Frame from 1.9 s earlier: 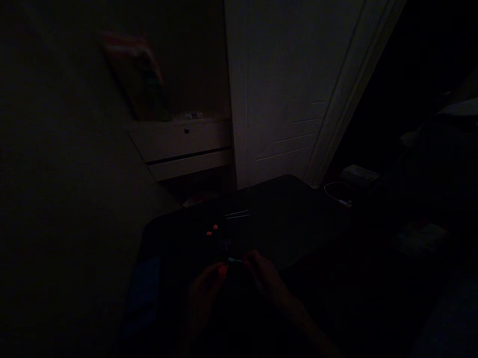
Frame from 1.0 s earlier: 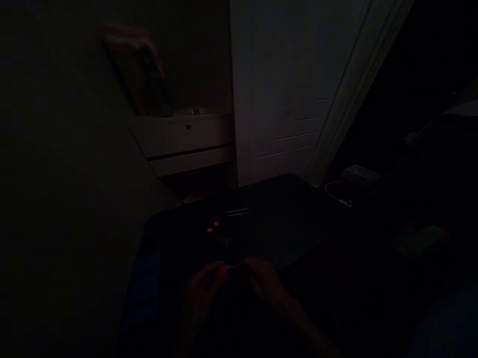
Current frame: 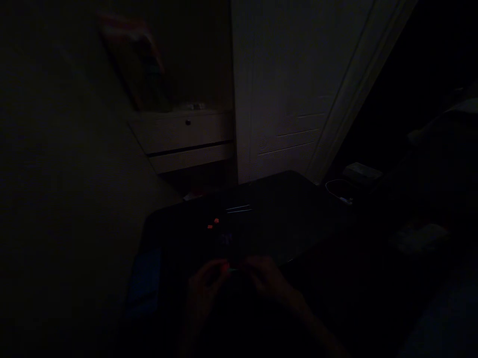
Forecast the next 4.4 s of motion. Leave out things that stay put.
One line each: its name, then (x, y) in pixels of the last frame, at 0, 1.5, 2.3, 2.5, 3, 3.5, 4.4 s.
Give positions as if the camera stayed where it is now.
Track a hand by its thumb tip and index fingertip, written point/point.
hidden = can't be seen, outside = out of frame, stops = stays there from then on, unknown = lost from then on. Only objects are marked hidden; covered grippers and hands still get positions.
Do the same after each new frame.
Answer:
small orange and black toy: (226, 267) (226, 280) stops
left hand: (229, 271)/(225, 264) (230, 278)/(231, 277) stops
right hand: (243, 269)/(235, 272) (246, 273)/(236, 277) (249, 284)/(233, 277) (251, 282)/(238, 277) (250, 281)/(236, 277) (251, 278)/(241, 277) (243, 287)/(228, 278)

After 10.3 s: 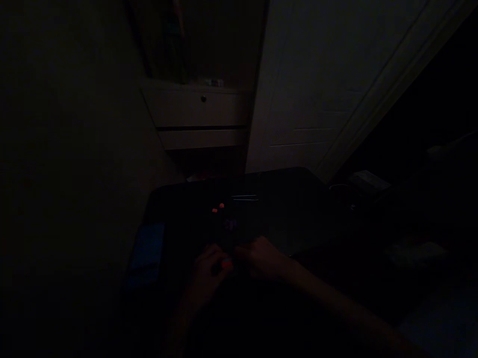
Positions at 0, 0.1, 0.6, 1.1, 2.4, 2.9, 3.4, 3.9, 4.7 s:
right hand: (244, 264)/(236, 260) (243, 264)/(235, 260) (242, 266)/(232, 260) (243, 267)/(233, 261) (250, 268)/(241, 266) (249, 267)/(243, 265) (251, 269)/(242, 266) (251, 271)/(242, 270) (256, 270)/(246, 266)

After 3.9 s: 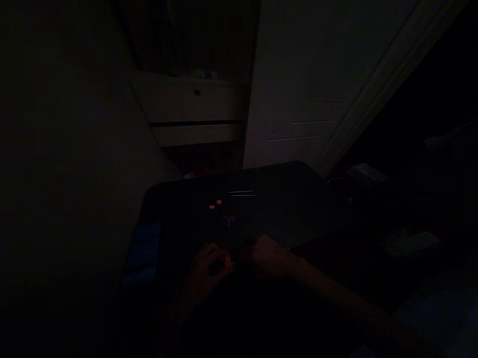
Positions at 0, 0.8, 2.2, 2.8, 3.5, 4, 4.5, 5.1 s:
small screwdriver: (240, 263) (242, 263) (243, 259) (231, 262) (254, 226) (256, 225) (231, 267) (232, 280)
right hand: (250, 266)/(241, 265) (255, 265)/(245, 261) (240, 266)/(235, 261) (237, 267)/(237, 259) (255, 232)/(256, 231) (259, 229)/(255, 231) (236, 267)/(227, 262) (238, 270)/(230, 263)

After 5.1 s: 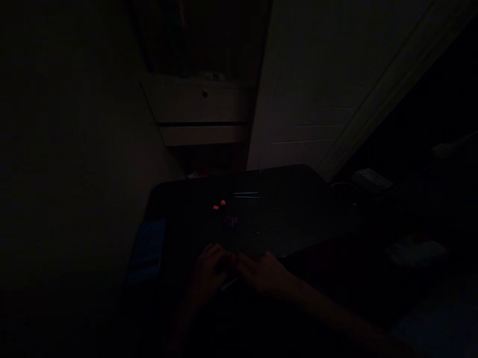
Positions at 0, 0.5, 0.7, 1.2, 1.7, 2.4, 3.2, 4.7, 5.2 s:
small screwdriver: (233, 281) (240, 252) (240, 243) (242, 251) (244, 263) (243, 258) hidden (243, 256) (241, 255)
left hand: (229, 265)/(233, 263) (234, 265)/(232, 263) (234, 266)/(233, 264) (234, 265)/(235, 261) (235, 264)/(236, 260) (234, 264)/(235, 261) (235, 265)/(235, 262) (230, 262)/(236, 249) (234, 257)/(236, 257)
right hand: (240, 272)/(232, 264) (238, 259)/(235, 259) (238, 261)/(237, 260) (243, 253)/(242, 260) (249, 262)/(244, 263) (248, 258)/(242, 259) (253, 265)/(244, 266) (249, 258)/(244, 257) (247, 257)/(242, 256)

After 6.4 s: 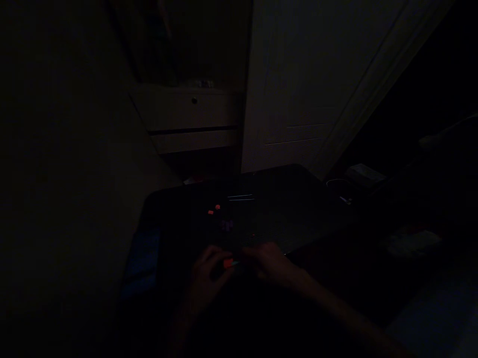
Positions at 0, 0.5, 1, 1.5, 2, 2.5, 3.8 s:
left hand: (231, 265)/(231, 256) (227, 263)/(227, 260) (223, 263)/(223, 248) (221, 266)/(224, 245) (222, 264)/(226, 248) (225, 262)/(227, 259) (224, 265)/(228, 264)
right hand: (250, 264)/(242, 264) (245, 264)/(240, 266) (239, 265)/(231, 263) (240, 269)/(229, 265) (235, 276)/(221, 262) (248, 272)/(238, 264) (237, 271)/(226, 265)

